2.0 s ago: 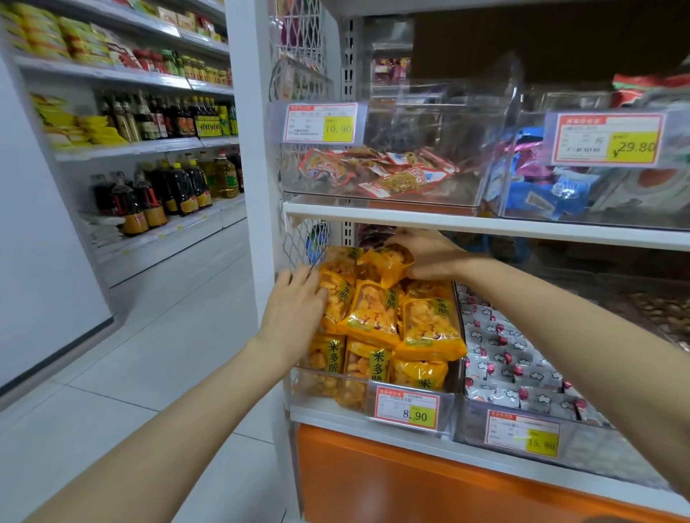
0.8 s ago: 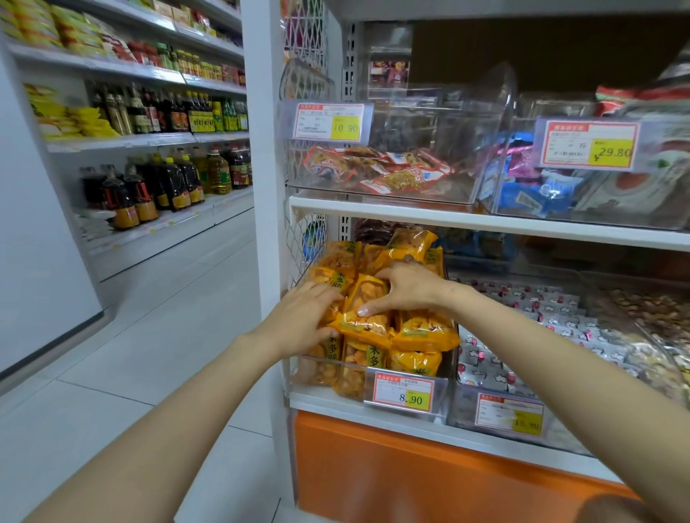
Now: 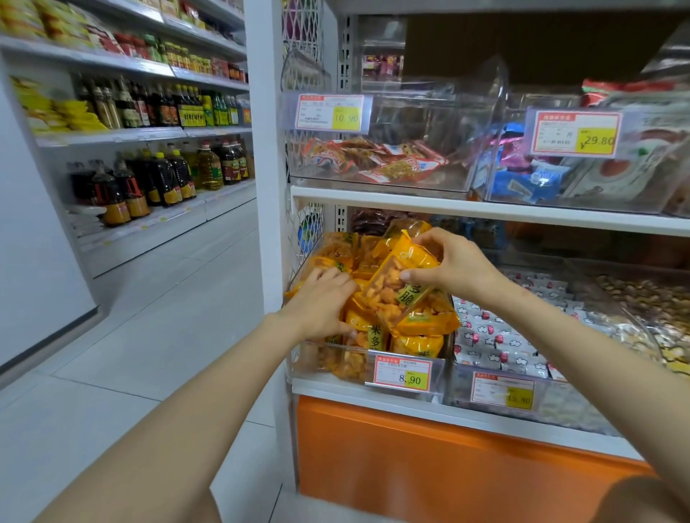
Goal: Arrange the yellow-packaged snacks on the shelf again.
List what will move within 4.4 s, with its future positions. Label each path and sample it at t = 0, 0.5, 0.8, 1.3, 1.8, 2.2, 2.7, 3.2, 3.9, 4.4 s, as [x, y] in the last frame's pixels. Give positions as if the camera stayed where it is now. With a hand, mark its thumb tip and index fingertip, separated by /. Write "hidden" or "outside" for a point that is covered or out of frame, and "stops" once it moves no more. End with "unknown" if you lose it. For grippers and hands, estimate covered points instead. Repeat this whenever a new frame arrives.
yellow snack packet: [397, 279] [449, 263] [459, 260] [422, 268] [408, 276] [409, 275] [379, 300] [363, 329] [367, 330] [368, 325]
left hand: [365, 330]/[358, 283] [369, 342]/[367, 302] [373, 339]/[363, 298] [369, 340]/[360, 290] [367, 327]/[355, 290] [370, 336]/[352, 290] [329, 334]/[343, 274] [322, 321]/[342, 272] [367, 320]/[369, 296] [365, 317]/[368, 300]
right hand: [397, 272]/[408, 238] [466, 254]/[459, 249] [480, 251]/[472, 246] [441, 269]/[440, 247] [418, 270]/[424, 248] [421, 271]/[427, 249] [384, 295]/[389, 257] [357, 318]/[354, 286] [380, 298]/[374, 301] [381, 301]/[377, 305]

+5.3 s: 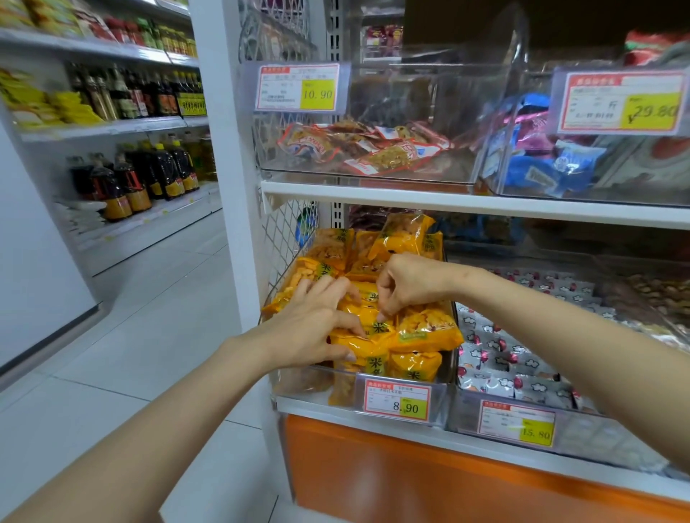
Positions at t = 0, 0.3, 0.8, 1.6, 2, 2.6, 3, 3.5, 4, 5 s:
yellow snack packet: [402, 236] [402, 236] [402, 236] [396, 237] [373, 272] [362, 304] [363, 301] [360, 281] [364, 286] [366, 295]
left hand: [363, 353]/[373, 331] [361, 359]/[369, 336] [357, 352]/[366, 334] [375, 354]/[390, 311] [360, 308]/[338, 233] [355, 325]/[366, 287] [359, 319]/[342, 257] [326, 289]/[332, 281] [303, 275]/[315, 255] [346, 320]/[375, 274]
right hand: [375, 321]/[383, 315] [375, 329]/[382, 321] [365, 324]/[375, 311] [402, 246]/[402, 235] [380, 284]/[382, 270] [421, 338]/[414, 294] [419, 333]/[427, 306] [425, 296]/[420, 273] [406, 303]/[402, 263] [425, 326]/[409, 284]

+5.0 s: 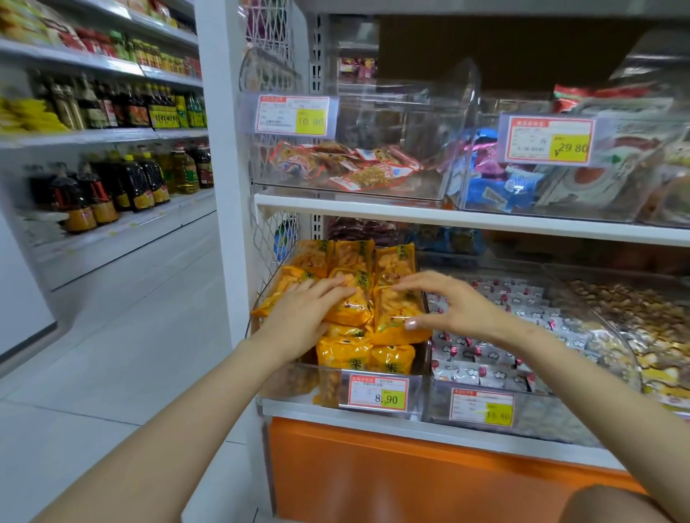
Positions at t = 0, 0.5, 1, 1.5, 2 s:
left hand: [330, 323]/[356, 280] [351, 343]/[348, 297] [345, 347]/[360, 286] [342, 348]/[360, 287] [350, 339]/[346, 279]
right hand: [403, 324]/[388, 288] [395, 330]/[400, 307] [410, 274]/[408, 250] [391, 267]/[391, 255] [392, 272]/[392, 249]

